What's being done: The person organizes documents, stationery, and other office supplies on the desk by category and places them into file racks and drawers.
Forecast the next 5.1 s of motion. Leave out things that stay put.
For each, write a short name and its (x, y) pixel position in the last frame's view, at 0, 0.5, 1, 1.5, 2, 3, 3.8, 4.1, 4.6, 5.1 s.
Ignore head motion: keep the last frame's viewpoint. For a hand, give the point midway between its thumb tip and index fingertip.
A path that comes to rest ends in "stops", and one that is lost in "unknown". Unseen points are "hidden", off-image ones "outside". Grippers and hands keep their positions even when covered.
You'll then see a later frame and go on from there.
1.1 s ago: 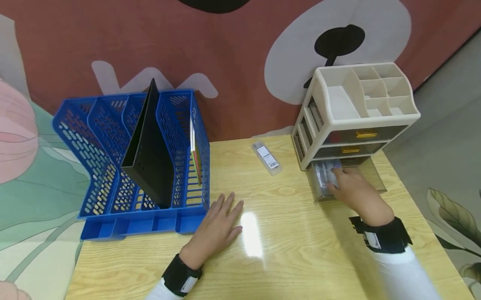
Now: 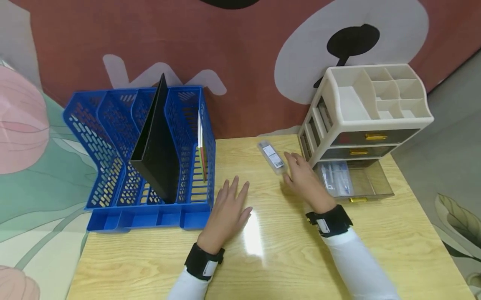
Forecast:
small clear plastic stationery case with white label: (272, 156) (269, 155) (266, 161) (263, 175) (265, 189) (257, 195) (290, 192) (310, 187) (344, 180) (361, 173)
left hand: (251, 196) (253, 190) (252, 185) (252, 176) (253, 178) (254, 187) (251, 185) (253, 192) (252, 199) (251, 207)
right hand: (287, 163) (275, 162) (276, 168) (272, 180) (277, 189) (268, 200) (300, 204) (316, 198) (352, 192) (367, 179)

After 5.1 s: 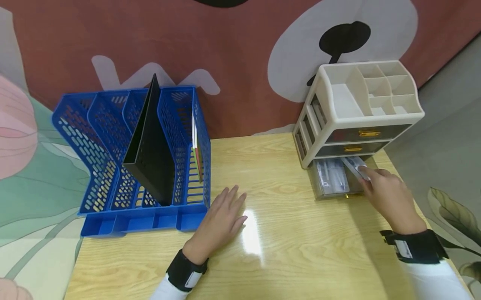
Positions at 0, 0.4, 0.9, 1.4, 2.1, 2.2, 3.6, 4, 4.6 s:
translucent smoky drawer with gold handle: (349, 178) (349, 178) (349, 178) (349, 178) (349, 178) (349, 178) (351, 179) (350, 175) (345, 169)
right hand: (362, 175) (360, 170) (352, 170) (356, 171) (372, 183) (375, 185) (360, 193) (361, 188) (355, 174)

